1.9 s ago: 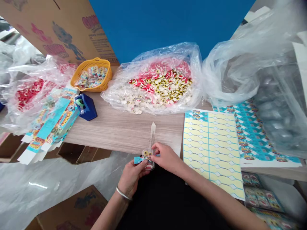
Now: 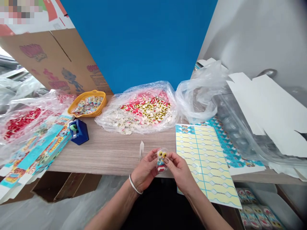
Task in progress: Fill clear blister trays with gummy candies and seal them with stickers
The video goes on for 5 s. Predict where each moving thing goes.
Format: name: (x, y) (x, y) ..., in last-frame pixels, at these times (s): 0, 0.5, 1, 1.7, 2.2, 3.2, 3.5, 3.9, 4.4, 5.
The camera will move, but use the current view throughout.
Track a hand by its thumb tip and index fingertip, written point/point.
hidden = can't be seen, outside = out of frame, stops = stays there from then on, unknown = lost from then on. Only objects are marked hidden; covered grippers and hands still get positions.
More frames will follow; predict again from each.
yellow sticker sheet: (202, 162) (202, 162) (200, 158) (220, 158) (218, 154) (220, 149) stops
clear blister tray: hidden hidden hidden hidden hidden (220, 149) (204, 158) (189, 157) (171, 149) (152, 127)
clear blister tray: hidden hidden hidden hidden hidden hidden hidden (260, 139) (204, 136) (174, 137)
left hand: (163, 158)/(162, 154) (115, 120)/(117, 122) unknown
right hand: (165, 159)/(164, 161) (168, 155)/(167, 149) (210, 200)/(210, 175) (232, 194)/(224, 176) (279, 193)/(266, 178) (273, 152)/(262, 151) (274, 156)/(265, 149) (274, 149)/(263, 147) (223, 134)/(216, 131) (156, 125)/(156, 127)

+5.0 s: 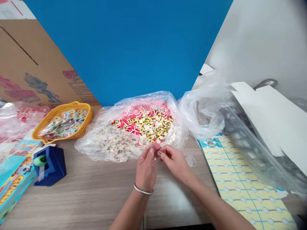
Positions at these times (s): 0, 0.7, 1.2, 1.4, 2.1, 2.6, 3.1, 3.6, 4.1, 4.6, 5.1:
clear blister tray: (155, 155) (145, 145) (146, 144) (147, 143) (149, 145) (142, 144) (139, 144) (150, 148) (174, 164) (184, 175) (180, 171)
left hand: (153, 148)/(153, 145) (147, 139)/(146, 139) (139, 136)/(147, 137) (144, 136)/(148, 136) (147, 139)/(151, 139) (137, 138)/(143, 140) (135, 139)/(139, 138) (149, 140)/(151, 139) (175, 160)/(177, 159) (183, 171)/(185, 169) (181, 166)/(183, 165)
right hand: (161, 151)/(160, 153) (151, 129)/(148, 128) (153, 130)/(151, 131) (155, 133)/(153, 135) (152, 138)/(150, 138) (145, 132)/(142, 135) (140, 129)/(138, 130) (153, 154)/(149, 153) (175, 174)/(173, 174) (212, 177)/(206, 172) (203, 118)/(204, 115)

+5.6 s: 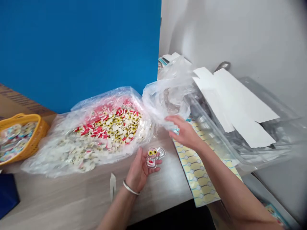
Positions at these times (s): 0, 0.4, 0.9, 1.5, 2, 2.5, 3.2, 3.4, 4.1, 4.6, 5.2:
clear blister tray: (152, 157) (152, 178) (103, 182) (62, 195) (62, 192) stops
clear blister tray: (161, 153) (161, 153) (161, 153) (153, 163) (115, 164) (112, 159) (116, 155) (118, 154) (116, 155) (114, 156) (113, 155)
left hand: (143, 148)/(156, 152) (145, 156)/(165, 169) (106, 184)/(104, 179) (60, 190)/(46, 188) (115, 161)/(117, 157) (109, 155)/(113, 152) (112, 149)/(116, 144) (111, 147)/(116, 145) (114, 146)/(116, 145) (112, 147)/(114, 146) (109, 147)/(112, 147)
right hand: (168, 131)/(164, 120) (161, 180)/(157, 182) (165, 169)/(156, 161) (158, 154)/(154, 157) (125, 136)/(122, 136) (121, 134)/(122, 135) (116, 147)/(111, 148) (117, 146)/(116, 148) (124, 141)/(122, 143) (126, 137)/(124, 140) (106, 130)/(105, 132)

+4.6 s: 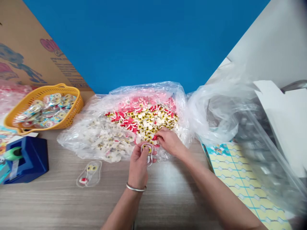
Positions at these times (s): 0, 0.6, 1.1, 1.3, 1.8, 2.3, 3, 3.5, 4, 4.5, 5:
clear blister tray: (147, 155) (145, 153) (146, 152) (154, 154) (182, 161) (186, 160) (197, 165) (196, 170) (196, 173) (191, 165) (191, 166)
left hand: (149, 146)/(148, 144) (146, 145)/(145, 144) (143, 146)/(144, 141) (147, 146)/(152, 141) (182, 152)/(183, 149) (188, 150)/(184, 145) (206, 168)/(196, 153) (200, 163)/(196, 157) (205, 166)/(197, 161) (195, 158)/(189, 154) (194, 159)/(190, 154)
right hand: (159, 137)/(155, 139) (140, 123)/(137, 125) (146, 123)/(143, 124) (159, 147)/(153, 147) (190, 163)/(183, 162) (211, 114)/(215, 114) (204, 174)/(197, 171) (201, 184)/(196, 178) (201, 171)/(196, 167) (214, 126)/(215, 123) (205, 130)/(210, 127)

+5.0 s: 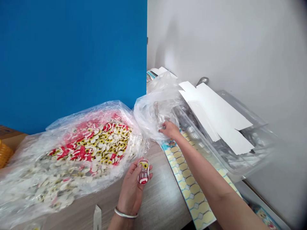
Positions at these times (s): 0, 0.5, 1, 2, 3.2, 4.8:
clear blister tray: (143, 171) (145, 172) (144, 189) hidden outside hidden
clear blister lid: (162, 125) (167, 135) (145, 187) hidden hidden hidden
left hand: (143, 164)/(143, 160) (136, 163)/(143, 160) (149, 189)/(146, 174) unknown
right hand: (159, 131)/(163, 127) (171, 134)/(170, 135) (148, 173)/(146, 174) (127, 205)/(128, 204) (121, 227)/outside (229, 159)/(220, 153)

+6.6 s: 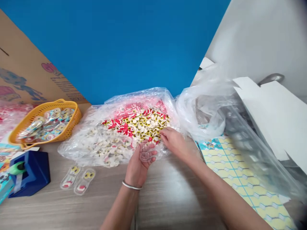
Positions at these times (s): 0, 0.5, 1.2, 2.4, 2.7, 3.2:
left hand: (142, 145)/(147, 141) (142, 143)/(147, 140) (141, 142)/(147, 140) (150, 146)/(151, 142) (153, 146)/(154, 143) (151, 146)/(152, 144)
right hand: (163, 135)/(162, 137) (155, 127)/(153, 127) (150, 124)/(149, 124) (152, 147)/(149, 145) (152, 145)/(150, 145) (155, 153)/(151, 150)

